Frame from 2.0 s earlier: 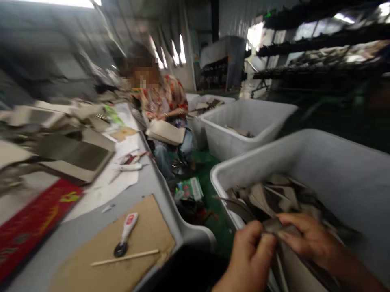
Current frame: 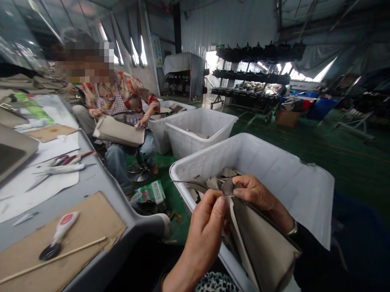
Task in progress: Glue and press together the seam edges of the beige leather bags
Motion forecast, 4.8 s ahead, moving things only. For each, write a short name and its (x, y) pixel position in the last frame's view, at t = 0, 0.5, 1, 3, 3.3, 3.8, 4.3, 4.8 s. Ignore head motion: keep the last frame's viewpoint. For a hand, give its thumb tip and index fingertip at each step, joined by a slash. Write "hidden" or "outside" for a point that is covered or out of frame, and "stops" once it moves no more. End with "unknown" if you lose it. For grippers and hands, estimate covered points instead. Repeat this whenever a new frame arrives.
beige leather bag: (262, 241) (225, 269) (215, 267) hidden outside hidden hidden outside
left hand: (226, 196)/(227, 212) (186, 219)/(193, 220) (186, 224)/(186, 220) unknown
right hand: (233, 193)/(231, 198) (196, 226)/(197, 224) (191, 218)/(183, 213) unknown

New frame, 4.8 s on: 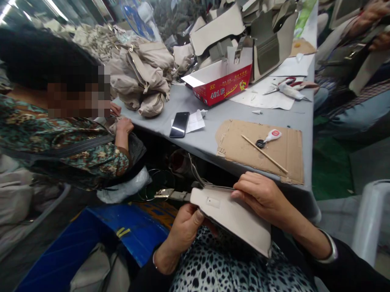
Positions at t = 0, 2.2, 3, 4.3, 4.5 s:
beige leather bag: (230, 214) (243, 184) (245, 183) (249, 211) (248, 213)
thin wooden glue stick: (264, 153) (322, 143) (292, 148) (265, 176) (262, 179)
left hand: (203, 212)/(212, 210) (225, 168)/(223, 181) (228, 166)/(226, 181) (222, 189)/(218, 203) (221, 190)/(219, 202)
right hand: (233, 192)/(236, 196) (318, 145)/(312, 138) (289, 147)/(282, 148) (262, 175)/(258, 176) (258, 179)/(254, 180)

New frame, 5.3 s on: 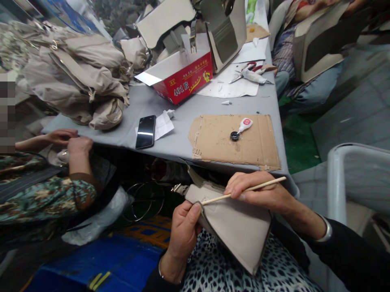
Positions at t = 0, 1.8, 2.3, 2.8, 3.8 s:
beige leather bag: (235, 225) hidden hidden (204, 191) (198, 214)
thin wooden glue stick: (244, 191) (266, 136) (265, 136) (266, 139) (229, 179)
right hand: (238, 197)/(233, 200) (257, 139)/(249, 136) (254, 139)/(247, 136) (254, 140)/(248, 138) (225, 179)/(220, 177)

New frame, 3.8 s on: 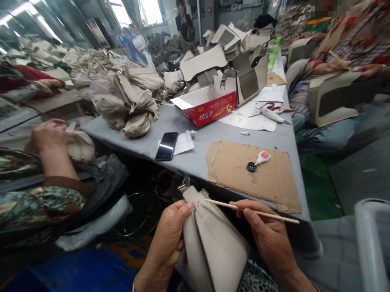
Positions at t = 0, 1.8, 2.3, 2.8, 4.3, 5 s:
beige leather bag: (212, 243) hidden hidden (189, 255) hidden (225, 220)
thin wooden glue stick: (251, 211) hidden hidden (242, 172) (242, 172) (242, 160)

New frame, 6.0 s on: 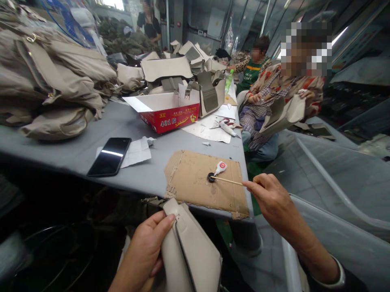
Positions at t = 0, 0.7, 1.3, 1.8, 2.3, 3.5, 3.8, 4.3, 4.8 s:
beige leather bag: (191, 251) (186, 266) (187, 266) (186, 267) (175, 275) outside outside outside outside
thin wooden glue stick: (235, 182) (215, 201) (215, 206) (215, 205) (203, 182) (210, 184) stops
left hand: (181, 214)/(180, 219) (179, 214)/(178, 222) (179, 213)/(178, 222) (177, 214)/(175, 225) (162, 228)/(165, 232) outside/(157, 289) outside/(162, 285) (157, 290)/(166, 269) (168, 283)/(172, 269)
right hand: (253, 188)/(242, 183) (242, 203)/(230, 198) (239, 205)/(227, 202) (238, 205)/(226, 203) (214, 195)/(210, 186) outside outside/(164, 291) (157, 291)/(168, 281) outside/(168, 287)

